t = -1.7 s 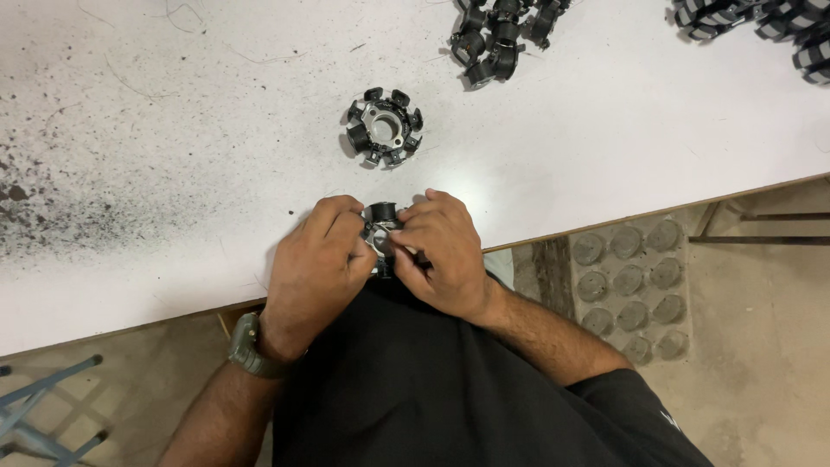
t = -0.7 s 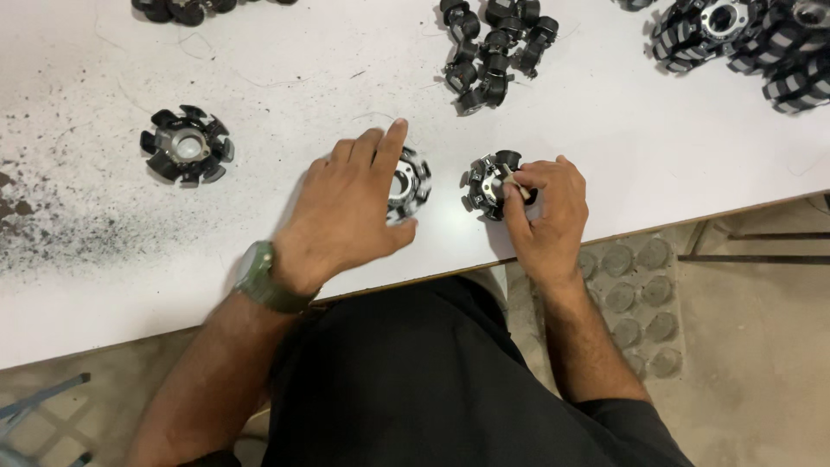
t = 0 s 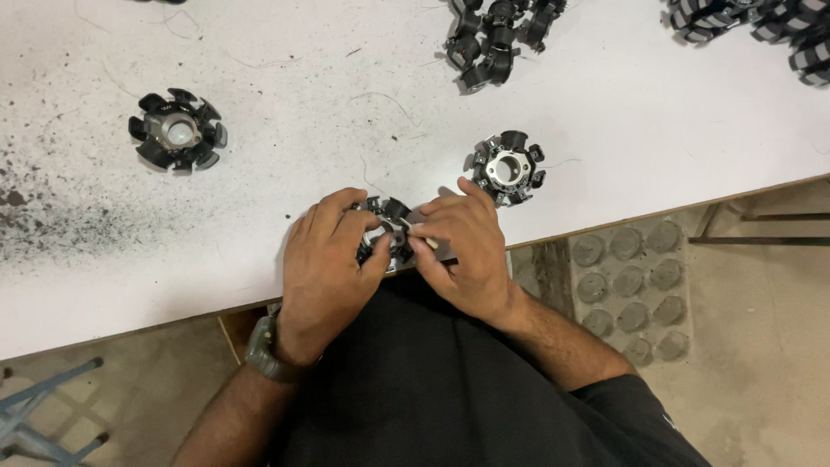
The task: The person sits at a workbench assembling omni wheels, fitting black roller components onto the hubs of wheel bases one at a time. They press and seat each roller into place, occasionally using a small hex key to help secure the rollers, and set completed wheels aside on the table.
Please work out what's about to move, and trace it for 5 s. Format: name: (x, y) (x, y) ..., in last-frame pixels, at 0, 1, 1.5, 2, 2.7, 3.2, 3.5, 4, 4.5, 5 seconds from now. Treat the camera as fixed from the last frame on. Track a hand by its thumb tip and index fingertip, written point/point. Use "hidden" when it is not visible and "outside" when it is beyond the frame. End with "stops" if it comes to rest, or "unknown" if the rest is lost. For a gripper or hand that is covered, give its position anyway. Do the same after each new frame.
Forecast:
black wheel with metal hub: (506, 169) (506, 169) (506, 169) (506, 169) (506, 169) (506, 169) (506, 169) (506, 169) (554, 130) (554, 133)
black wheel with metal hub: (381, 233) (378, 234) (377, 232) (382, 233) (386, 233) (388, 236) (390, 236) (429, 222) (497, 179) (498, 177)
black wheel with metal hub: (176, 130) (176, 130) (176, 130) (176, 130) (176, 130) (176, 130) (176, 130) (176, 130) (292, 178) (351, 236)
small blade tool with taped grip: (425, 240) (421, 245) (426, 244) (430, 245) (426, 232) (420, 240) (418, 250) (441, 210) (523, 177) (445, 217)
left hand: (384, 240)/(373, 221) (386, 235)/(383, 228) (380, 231)/(376, 230) (373, 223)/(368, 205) (374, 222)/(377, 207) (362, 225)/(363, 219) (363, 230)/(363, 224) (323, 189)/(274, 166) (334, 213)/(267, 115) (360, 243)/(346, 216)
right hand: (413, 241)/(418, 231) (400, 239)/(403, 226) (406, 240)/(410, 227) (410, 239)/(414, 228) (410, 228)/(413, 218) (401, 235)/(404, 225) (398, 244)/(400, 229) (433, 219)/(441, 210) (510, 171)/(516, 167) (438, 221)/(448, 212)

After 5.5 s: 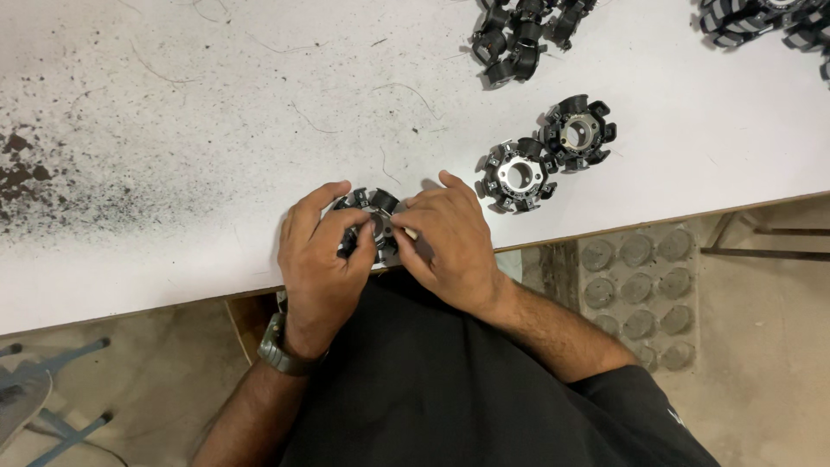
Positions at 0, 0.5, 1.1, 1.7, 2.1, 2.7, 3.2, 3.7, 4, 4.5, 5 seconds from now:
black wheel with metal hub: (517, 175) (517, 175) (517, 175) (517, 175) (517, 175) (517, 175) (517, 175) (517, 175) (517, 175) (564, 170) (656, 129)
black wheel with metal hub: (366, 226) (368, 224) (369, 223) (369, 226) (369, 227) (374, 230) (376, 232) (380, 231) (404, 226) (569, 154) (766, 72)
small blade tool with taped grip: (410, 233) (407, 231) (391, 222) (422, 236) (418, 224) (400, 233) (404, 240) (417, 232) (605, 179) (655, 165) (679, 178)
left hand: (368, 225)/(361, 215) (375, 217)/(368, 212) (373, 223)/(368, 219) (361, 215)/(354, 211) (357, 207)/(352, 197) (355, 214)/(351, 202) (351, 220)/(349, 216) (339, 207)/(321, 188) (436, 253)/(413, 178) (558, 199)/(592, 113) (711, 134)/(805, 42)
right hand: (397, 232)/(397, 216) (393, 232)/(394, 217) (391, 230)/(392, 218) (412, 238)/(415, 229) (402, 222)/(405, 212) (387, 238)/(388, 223) (389, 238)/(390, 226) (401, 231)/(404, 220) (606, 190)/(612, 187) (652, 185)/(665, 179) (676, 193)/(700, 186)

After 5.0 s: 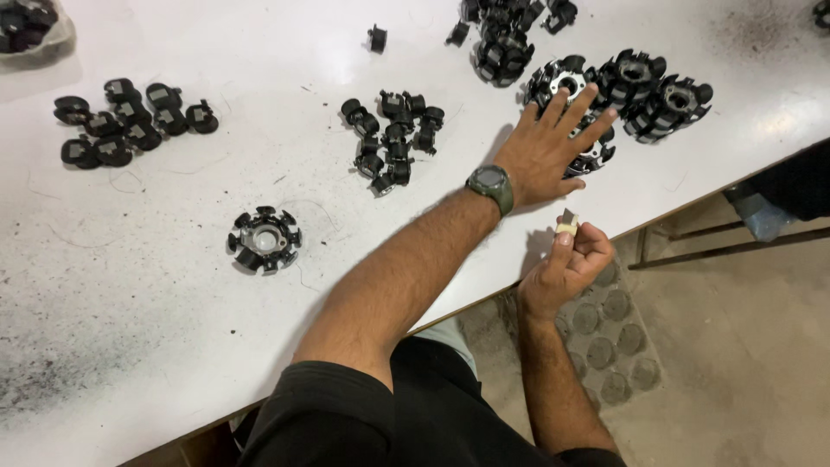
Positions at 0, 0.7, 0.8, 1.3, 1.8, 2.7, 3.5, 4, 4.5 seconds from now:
black wheel with metal hub: (518, 201) (595, 142) stops
black wheel with metal hub: (589, 140) (612, 132) stops
black wheel with metal hub: (265, 240) (265, 240) (265, 240) (308, 314) (308, 329) (295, 351) stops
small blade tool with taped grip: (567, 224) (477, 220) (454, 226) (379, 277) (334, 288) (347, 341) stops
left hand: (580, 184)/(612, 112) (309, 274)/(243, 201) (315, 274)/(253, 204) (363, 340)/(278, 260) (334, 336)/(299, 319) (302, 345)/(289, 330) (306, 338)/(298, 337) (311, 339)/(305, 339) (314, 337)/(309, 337)
right hand: (568, 238)/(585, 228) (491, 231)/(484, 226) (471, 240)/(462, 235) (396, 287)/(385, 285) (343, 305)/(341, 297) (335, 343)/(334, 326) (324, 350)/(323, 339) (331, 348)/(324, 335) (330, 343)/(324, 334)

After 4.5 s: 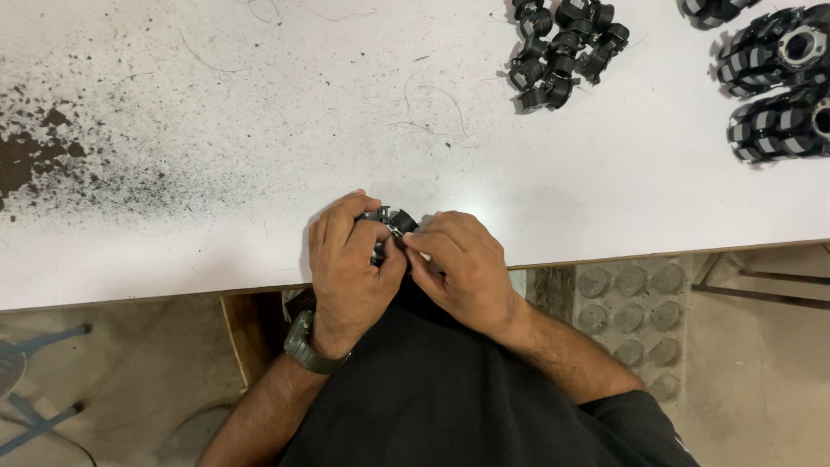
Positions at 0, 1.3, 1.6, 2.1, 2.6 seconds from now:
left hand: (389, 239)/(386, 237) (364, 243)/(369, 228) (376, 230)/(375, 216) (366, 237)/(368, 224) (382, 244)/(378, 237)

